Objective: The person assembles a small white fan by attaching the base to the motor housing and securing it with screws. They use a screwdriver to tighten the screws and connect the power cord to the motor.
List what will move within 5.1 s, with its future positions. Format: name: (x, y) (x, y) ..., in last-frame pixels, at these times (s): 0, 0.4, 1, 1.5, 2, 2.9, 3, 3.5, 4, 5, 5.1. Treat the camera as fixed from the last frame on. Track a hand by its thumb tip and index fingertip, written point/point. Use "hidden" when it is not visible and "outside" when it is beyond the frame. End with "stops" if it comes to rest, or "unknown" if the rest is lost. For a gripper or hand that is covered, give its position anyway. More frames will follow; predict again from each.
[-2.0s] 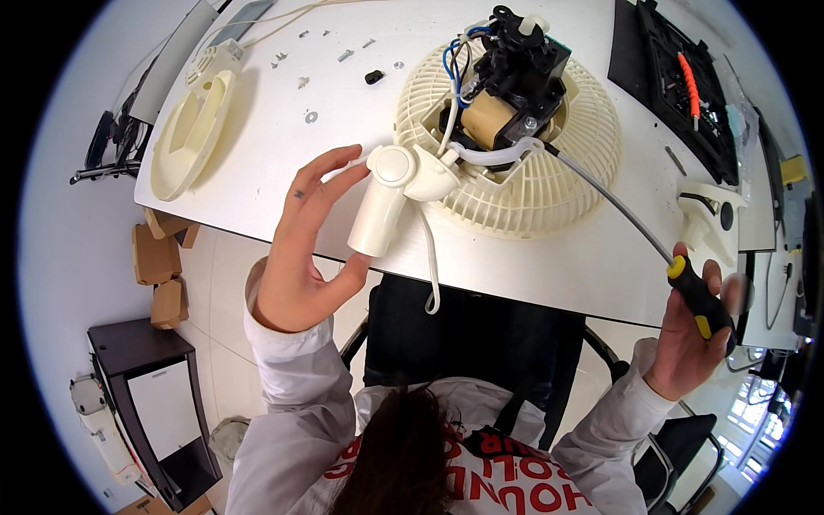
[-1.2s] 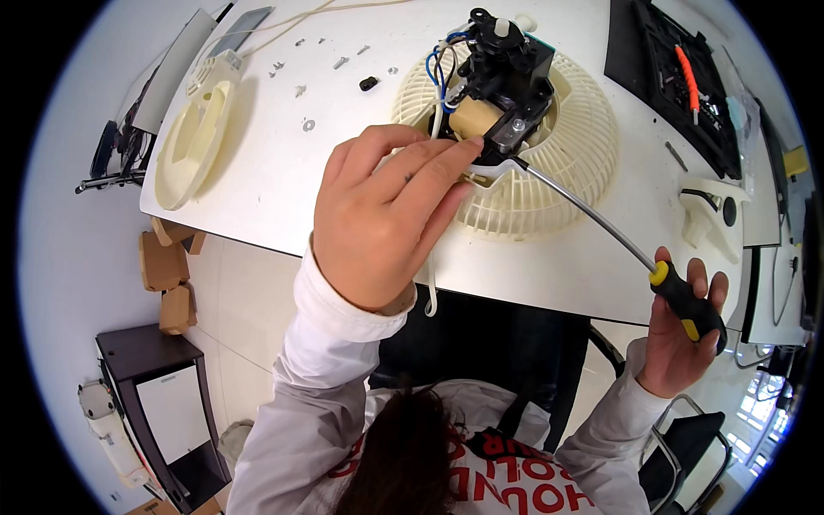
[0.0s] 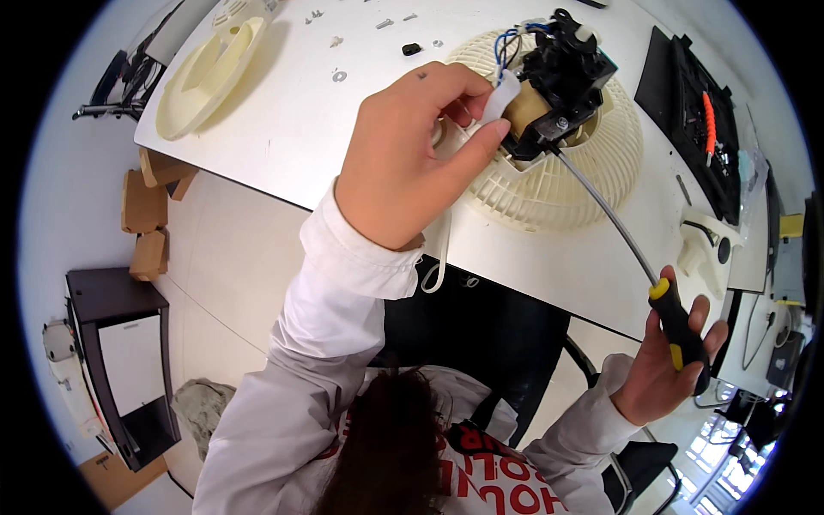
black and yellow screwdriver: (655, 285) (585, 321) (564, 326) (620, 326) (660, 250) (680, 232) (679, 243) (661, 257) (657, 266) (669, 238) (670, 239)
white fan head with grille and motor: (543, 126) (542, 123) (536, 120) (546, 142) (553, 158) (557, 199) (557, 201) (557, 207) (552, 207) (556, 195) (555, 195)
left hand: (494, 134)/(480, 107) (491, 142)/(481, 114) (466, 155)/(454, 128) (454, 168)/(441, 143) (457, 165)/(451, 139) (489, 153)/(480, 142) (485, 145)/(476, 135) (483, 146)/(476, 138) (479, 143)/(472, 136) (475, 164)/(460, 125) (473, 163)/(460, 125)
right hand: (697, 366)/(701, 342) (539, 402)/(565, 413) (521, 410)/(580, 398) (692, 397)/(686, 346) (695, 360)/(745, 272) (705, 360)/(764, 269) (700, 368)/(760, 284) (681, 375)/(736, 313) (684, 372)/(727, 318) (709, 312)/(734, 260) (713, 308)/(736, 256)

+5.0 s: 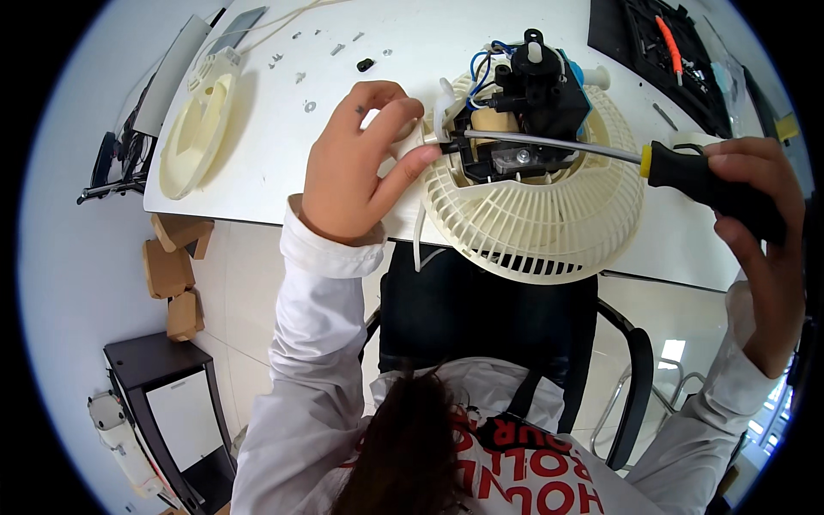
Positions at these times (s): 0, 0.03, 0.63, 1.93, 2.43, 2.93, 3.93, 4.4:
black and yellow screwdriver: (645, 160) (646, 160) (648, 152) (648, 153) (649, 160) (663, 173) stops
white fan head with grille and motor: (523, 154) (523, 154) (524, 153) (523, 148) (519, 147) (514, 140) (517, 137) (521, 137)
left hand: (438, 148)/(416, 118) (436, 147)/(416, 118) (438, 153)/(428, 126) (434, 156)/(448, 142) (415, 165)/(443, 154) (401, 177)/(446, 158) (406, 180)/(444, 156) (406, 187)/(446, 151)
right hand: (712, 223)/(722, 160) (714, 217)/(722, 155) (720, 204)/(719, 145) (722, 212)/(711, 164) (716, 206)/(706, 154) (723, 204)/(703, 165) (704, 219)/(691, 155) (705, 219)/(694, 156)

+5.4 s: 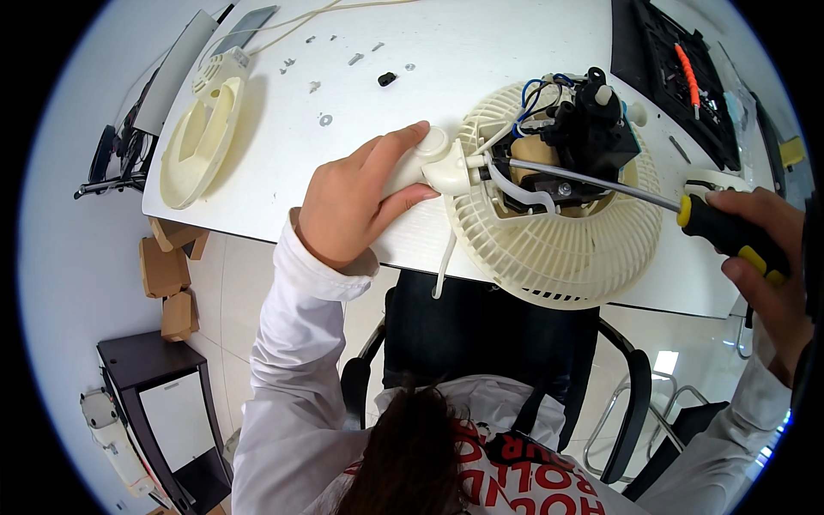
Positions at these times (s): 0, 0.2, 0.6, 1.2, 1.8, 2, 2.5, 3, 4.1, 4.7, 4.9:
black and yellow screwdriver: (681, 210) (680, 220) (683, 224) (669, 227) (691, 248) (698, 249) (690, 266) (703, 268) (692, 203) (692, 193) (691, 196)
left hand: (436, 193)/(421, 127) (421, 195)/(421, 129) (436, 194)/(440, 127) (451, 187)/(435, 136) (462, 213)/(426, 137) (453, 225)/(421, 159) (455, 238)/(438, 169) (453, 204)/(445, 162) (453, 211)/(438, 163) (452, 217)/(437, 170) (451, 220)/(435, 172)
right hand: (721, 272)/(720, 196) (715, 282)/(719, 207) (716, 289)/(719, 217) (701, 286)/(704, 226) (725, 311)/(723, 243) (731, 306)/(732, 242) (724, 320)/(722, 258) (729, 319)/(734, 255) (745, 251)/(730, 202) (741, 240)/(719, 178) (738, 233)/(715, 177)

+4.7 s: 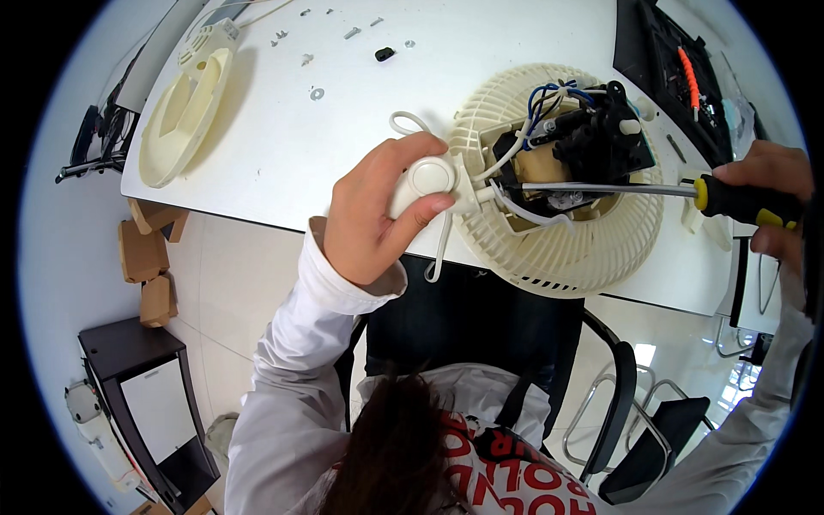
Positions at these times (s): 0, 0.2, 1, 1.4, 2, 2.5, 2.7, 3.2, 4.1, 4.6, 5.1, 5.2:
black and yellow screwdriver: (697, 192) (696, 195) (696, 194) (695, 194) (695, 199) (729, 247) (721, 281) (709, 294) (681, 199) (689, 220) (628, 190) (634, 193)
white fan head with grille and motor: (554, 171) (551, 171) (555, 172) (557, 173) (559, 174) (565, 170) (565, 169) (561, 177) (574, 202) (560, 236) (560, 217) (559, 221)
right hand: (742, 242)/(724, 181) (740, 235)/(721, 179) (745, 218)/(730, 176) (746, 218)/(731, 181) (744, 214)/(731, 188) (766, 278)/(758, 241) (750, 312)/(750, 285) (722, 345)/(731, 305) (627, 214)/(652, 201) (619, 239)/(656, 220) (578, 225)/(621, 205) (578, 226)/(620, 206)

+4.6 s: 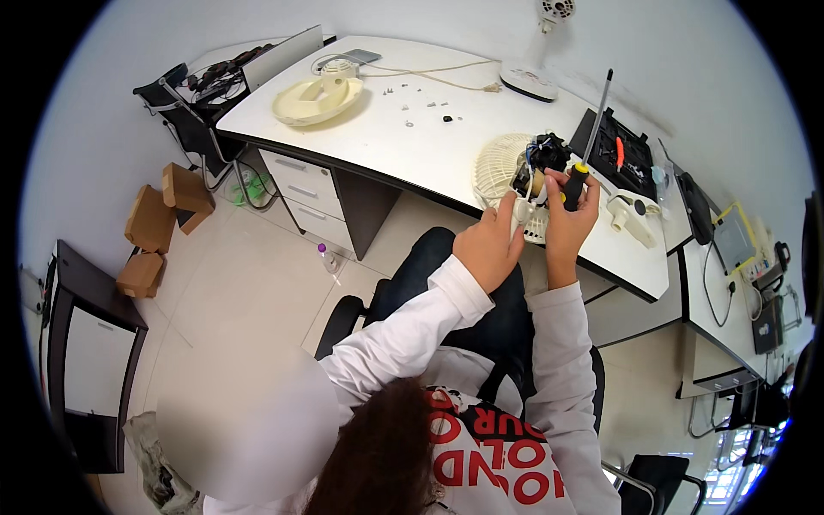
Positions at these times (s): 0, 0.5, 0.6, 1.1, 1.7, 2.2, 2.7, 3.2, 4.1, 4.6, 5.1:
black and yellow screwdriver: (583, 165) (558, 170) (561, 171) (563, 171) (570, 176) (543, 167) (564, 177) (582, 190) (587, 181) (590, 183) (583, 181)
white fan head with grille and motor: (525, 180) (526, 180) (525, 182) (527, 182) (528, 181) (525, 180) (531, 186) (537, 186) (532, 168) (538, 168) (545, 152)
small black plastic piece: (447, 118) (447, 118) (447, 118) (447, 118) (447, 118) (447, 118) (447, 118) (447, 118) (443, 123) (531, 143) (553, 172)
left hand: (519, 232)/(510, 198) (517, 229)/(506, 196) (517, 229)/(506, 196) (512, 226)/(499, 195) (513, 222)/(499, 195) (510, 223)/(497, 195) (503, 220)/(495, 202) (504, 220)/(494, 200) (442, 126)/(437, 119) (524, 148)/(526, 136) (550, 174)/(554, 163)
right hand: (552, 178)/(569, 171) (536, 190)/(557, 181) (536, 190)/(557, 182) (538, 190)/(558, 187) (542, 193)/(550, 188) (530, 186)/(544, 184) (542, 192)/(551, 186) (556, 201)/(560, 195) (559, 187)/(562, 184) (560, 189)/(563, 188) (558, 186)/(558, 183)

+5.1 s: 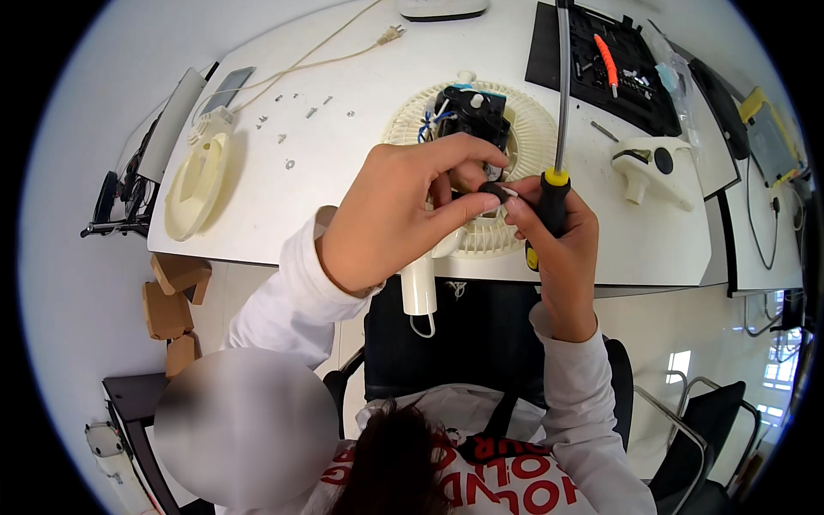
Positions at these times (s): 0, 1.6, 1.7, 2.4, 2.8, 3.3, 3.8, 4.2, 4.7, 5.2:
black and yellow screwdriver: (558, 174) (559, 176) (558, 174) (562, 180) (565, 182) (564, 166) (543, 140) (535, 137) (531, 134) (529, 132)
white fan head with grille and motor: (474, 142) (476, 145) (476, 145) (475, 150) (473, 150) (473, 165) (468, 170) stops
small black plastic piece: (493, 192) (513, 181) (513, 181) (511, 186) (510, 187) (500, 171) (475, 158) (470, 161) (465, 161) (459, 157)
left hand: (486, 201)/(490, 172) (489, 194)/(508, 167) (490, 193)/(509, 167) (488, 195)/(506, 171) (494, 195)/(510, 171) (473, 189)/(471, 143) (434, 172)/(436, 142) (451, 172)/(460, 149) (450, 173)/(456, 150) (451, 172)/(449, 148)
right hand: (513, 202)/(514, 190) (513, 200)/(517, 182) (513, 201)/(517, 181) (513, 200)/(524, 184) (514, 201)/(524, 186) (511, 188)/(521, 173) (499, 172)/(506, 158) (497, 174)/(502, 157) (492, 169)/(499, 157) (488, 170)/(495, 154)

